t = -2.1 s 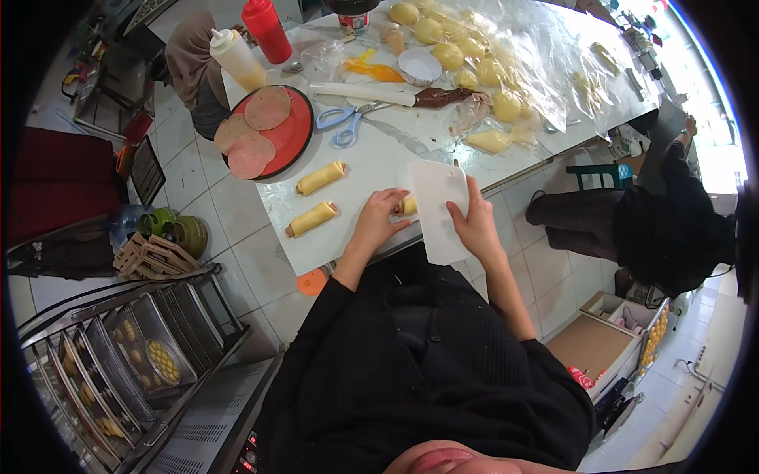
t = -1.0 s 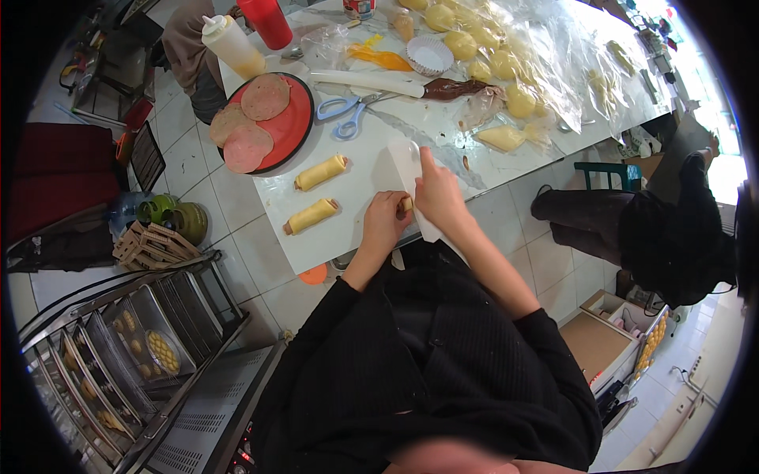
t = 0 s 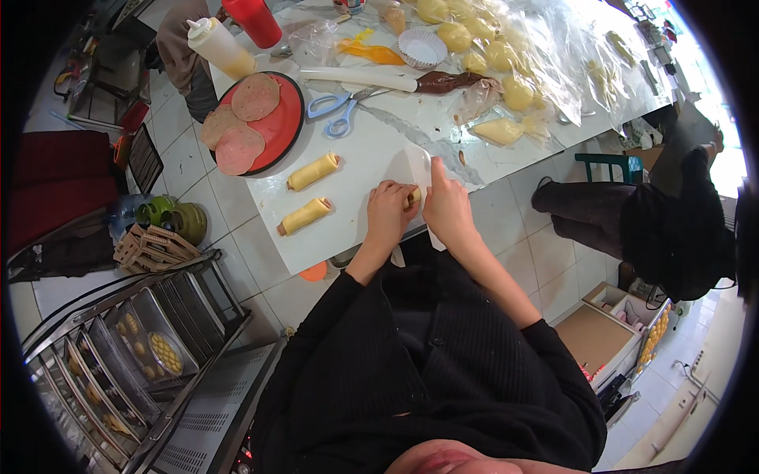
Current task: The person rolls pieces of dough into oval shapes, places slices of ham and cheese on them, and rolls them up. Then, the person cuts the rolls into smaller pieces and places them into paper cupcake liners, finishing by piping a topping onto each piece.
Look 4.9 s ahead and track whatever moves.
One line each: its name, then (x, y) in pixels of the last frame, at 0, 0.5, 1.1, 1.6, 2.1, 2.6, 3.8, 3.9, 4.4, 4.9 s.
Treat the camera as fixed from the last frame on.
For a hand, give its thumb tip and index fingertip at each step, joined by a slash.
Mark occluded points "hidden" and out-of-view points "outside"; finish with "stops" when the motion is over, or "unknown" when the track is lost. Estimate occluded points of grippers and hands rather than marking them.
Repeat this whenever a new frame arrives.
white plastic dough scraper: (422, 190) (428, 190) (433, 194) (454, 198) (449, 196) (439, 186) (526, 167) (529, 168) (451, 129) (376, 140)
ham-filled dough roll: (413, 197) (412, 192) (409, 197) (426, 189) (423, 191) (421, 193) stops
ham-filled dough roll: (313, 172) (313, 172) (313, 172) (313, 172) (313, 172) (313, 172) (317, 168) (324, 165) (379, 143) (368, 161)
left hand: (416, 206)/(414, 188) (416, 198)/(412, 183) (416, 206)/(410, 183) (432, 197)/(431, 181) (429, 199)/(427, 183) (426, 202)/(424, 184) (318, 181)/(310, 165) (326, 177)/(317, 161) (374, 154)/(355, 134) (381, 164)/(364, 151)
right hand: (428, 199)/(434, 169) (429, 187)/(439, 157) (444, 182)/(453, 152) (466, 192)/(476, 167) (459, 196)/(469, 166) (448, 182)/(456, 150) (543, 163)/(549, 140) (546, 164)/(552, 142) (451, 120)/(456, 79) (382, 133)/(368, 100)

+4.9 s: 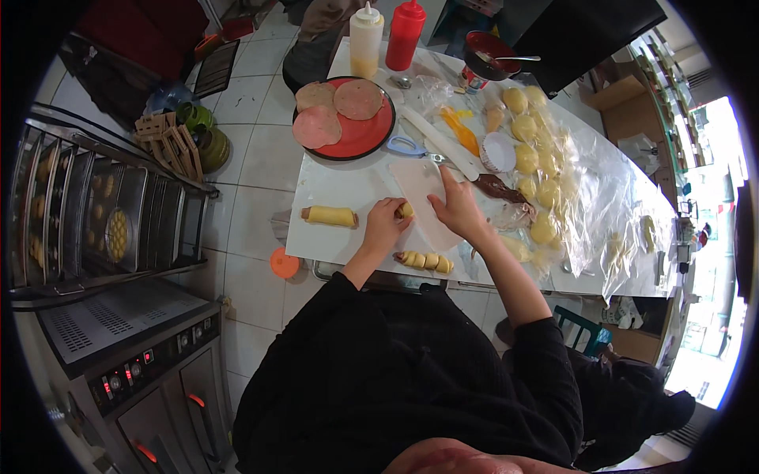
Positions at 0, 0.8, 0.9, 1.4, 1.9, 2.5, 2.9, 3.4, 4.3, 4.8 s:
white plastic dough scraper: (425, 199) (412, 201) (415, 203) (434, 201) (427, 203) (451, 198) (448, 201) (429, 191) (517, 235) (439, 243)
ham-filled dough roll: (406, 210) (403, 211) (403, 210) (413, 205) (412, 205) (424, 198) (422, 200) (417, 200) (408, 205) (408, 205)
left hand: (412, 219)/(406, 201) (405, 221)/(401, 207) (405, 221)/(401, 206) (421, 215)/(414, 199) (416, 216)/(412, 203) (429, 210)/(420, 185) (427, 209)/(423, 196) (423, 209)/(418, 196) (325, 227)/(329, 198) (327, 230)/(320, 211)
right hand: (433, 197)/(440, 166) (412, 198)/(413, 168) (417, 203)/(417, 174) (440, 202)/(445, 175) (427, 196)/(427, 167) (459, 197)/(469, 169) (452, 199)/(457, 174) (438, 202)/(435, 174) (530, 234)/(546, 219) (445, 243)/(460, 221)

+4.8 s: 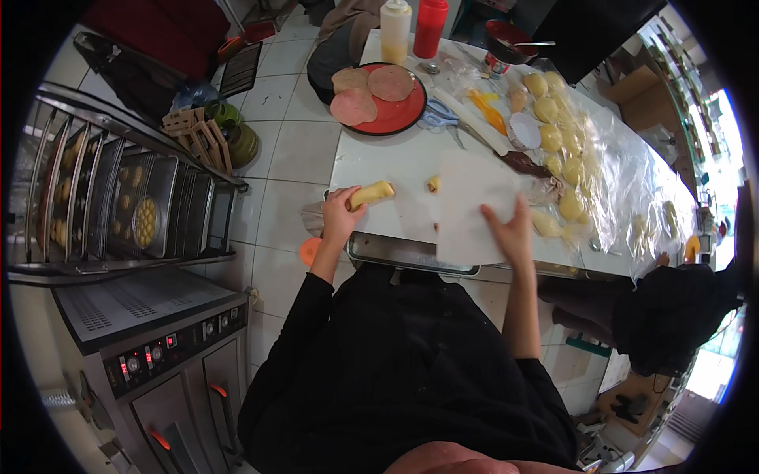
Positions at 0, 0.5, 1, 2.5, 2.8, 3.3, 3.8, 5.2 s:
white plastic dough scraper: (477, 209) (370, 206) (353, 199) (390, 182) (387, 189) (380, 175) (497, 165) (498, 145)
ham-filled dough roll: (371, 193) (356, 199) (373, 194) (372, 189) (375, 189) (373, 194) (382, 192) (367, 195)
left hand: (365, 205)/(358, 187) (363, 206)/(358, 191) (364, 212)/(360, 198) (381, 199)/(373, 174) (385, 199)/(380, 185) (382, 202)/(378, 188) (391, 203)/(386, 175) (467, 186)/(469, 171)
right hand: (482, 207)/(495, 187) (383, 204)/(388, 182) (366, 207)/(365, 184) (406, 180)/(415, 154) (401, 191)/(408, 168) (392, 178)/(397, 152) (516, 170)/(525, 160) (525, 151)/(521, 143)

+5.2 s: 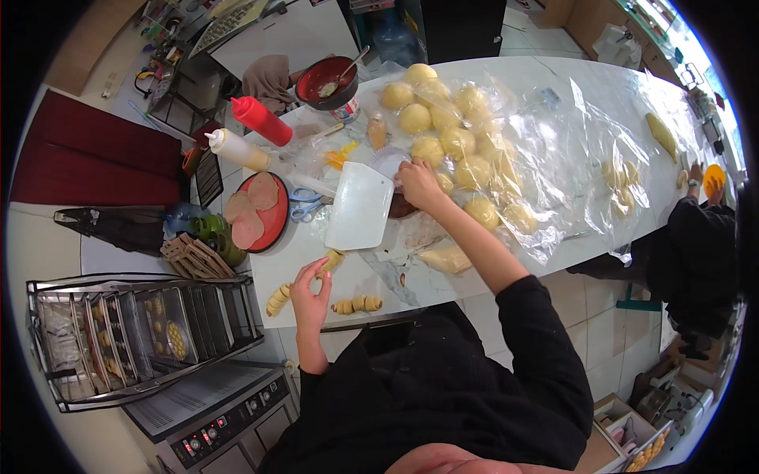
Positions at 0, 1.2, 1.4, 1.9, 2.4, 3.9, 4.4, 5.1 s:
stack of white paper liners: (389, 166) (315, 287) (318, 267) (315, 237) (303, 240) stops
white paper cupcake liner: hidden hidden hidden hidden (317, 274) (307, 302) (322, 311) (331, 311)
spiral dough and ham slice: hidden hidden hidden hidden hidden (304, 311) (318, 318) (324, 320)
spiral dough and ham slice: hidden hidden hidden hidden hidden (358, 302) (306, 312) (321, 302)
left hand: (327, 275)/(324, 260) (313, 306)/(311, 257) (305, 280)/(312, 245) (310, 242)/(308, 219) (298, 269)/(312, 247) (279, 297)/(300, 286) (298, 297)/(319, 293) (307, 299)/(329, 293)
right hand: (406, 182)/(399, 176) (326, 298)/(324, 290) (327, 265)/(328, 265) (326, 235)/(326, 237) (329, 292)/(321, 287) (358, 310)/(355, 292) (315, 315)/(307, 303) (328, 309)/(316, 291)

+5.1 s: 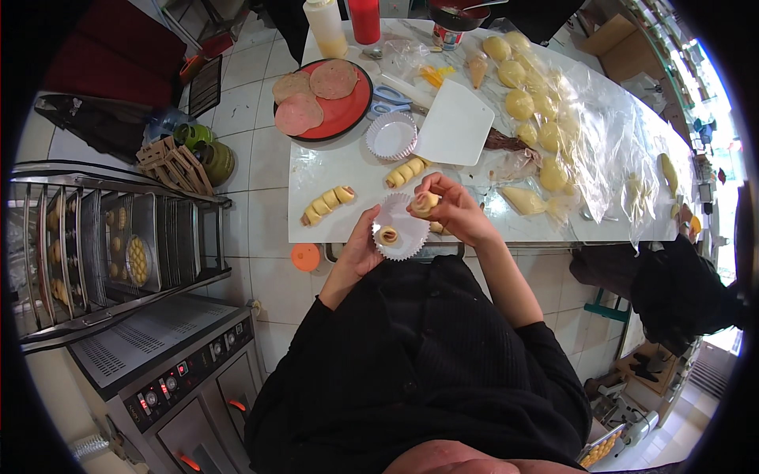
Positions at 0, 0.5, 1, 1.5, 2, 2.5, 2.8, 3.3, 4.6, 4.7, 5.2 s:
stack of white paper liners: (391, 136) (391, 136) (391, 136) (391, 136) (391, 136) (391, 136) (391, 136) (391, 136) (391, 136) (387, 131) (420, 173)
white paper cupcake liner: (400, 226) (403, 232) (398, 234) (376, 221) (390, 224) (395, 220) (383, 221) (398, 225) (430, 213) stops
spiral dough and ham slice: (388, 236) (393, 238) (391, 241) (366, 231) (379, 234) (383, 230) (374, 231) (387, 234) (418, 219) stops
spiral dough and ham slice: (422, 204) (403, 221) (396, 224) (369, 215) (383, 216) (387, 214) (376, 214) (390, 218) (427, 208) stops
spiral dough and ham slice: (435, 226) (437, 223) (438, 221) (439, 219) (412, 224) (403, 229) (391, 226) (405, 232) (432, 224) stops
spiral dough and ham slice: (451, 225) (451, 225) (451, 225) (451, 225) (451, 225) (451, 225) (451, 225) (441, 219) (445, 212) stops
left hand: (376, 206)/(398, 205) (379, 208)/(400, 207) (377, 210)/(400, 209) (349, 204)/(368, 200) (365, 207)/(387, 205) (365, 205)/(390, 201) (355, 207)/(380, 201) (372, 208)/(396, 207) (406, 184)/(401, 169) (386, 159)/(387, 145) (414, 186)/(402, 148)
right hand: (431, 213)/(419, 189) (408, 229)/(399, 209) (415, 230)/(399, 209) (439, 229)/(434, 210) (418, 234)/(414, 214) (405, 241)/(404, 220) (446, 225)/(447, 197) (441, 228)/(439, 208) (452, 205)/(448, 192) (450, 197)/(452, 178) (408, 199)/(404, 182)

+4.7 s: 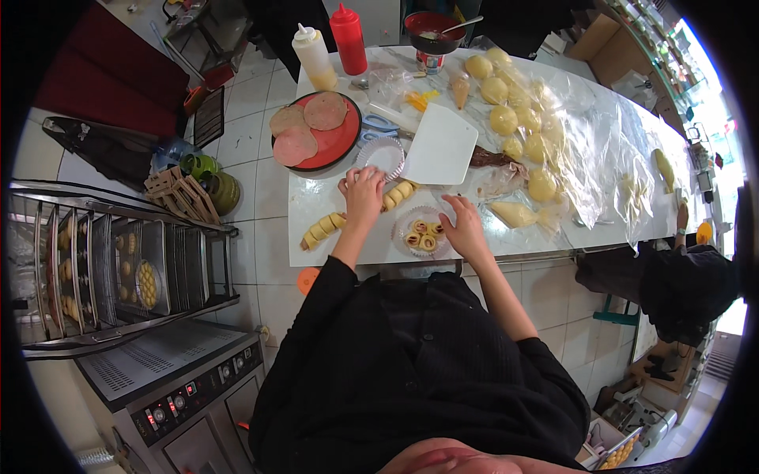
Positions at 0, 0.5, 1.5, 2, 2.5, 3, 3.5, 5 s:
stack of white paper liners: (381, 158) (409, 194) (409, 155) (404, 141) stops
white paper cupcake liner: hidden hidden (467, 167) (385, 217) (341, 232) (371, 235) (371, 237) (376, 242)
spiral dough and ham slice: hidden hidden hidden hidden (388, 188) (360, 247) (357, 247) (365, 251)
left hand: (381, 184)/(381, 171) (403, 207)/(392, 172) (400, 161)/(396, 135) (370, 223)/(369, 202) (327, 248)/(321, 226) (351, 236)/(352, 217) (346, 237)/(356, 225) (361, 241)/(357, 224)
right hand: (442, 217)/(444, 198) (399, 219)/(396, 204) (477, 175)/(475, 171) (398, 238)/(391, 227) (399, 197)/(386, 187) (368, 251)/(360, 236) (371, 248)/(357, 238) (394, 202)/(375, 187)

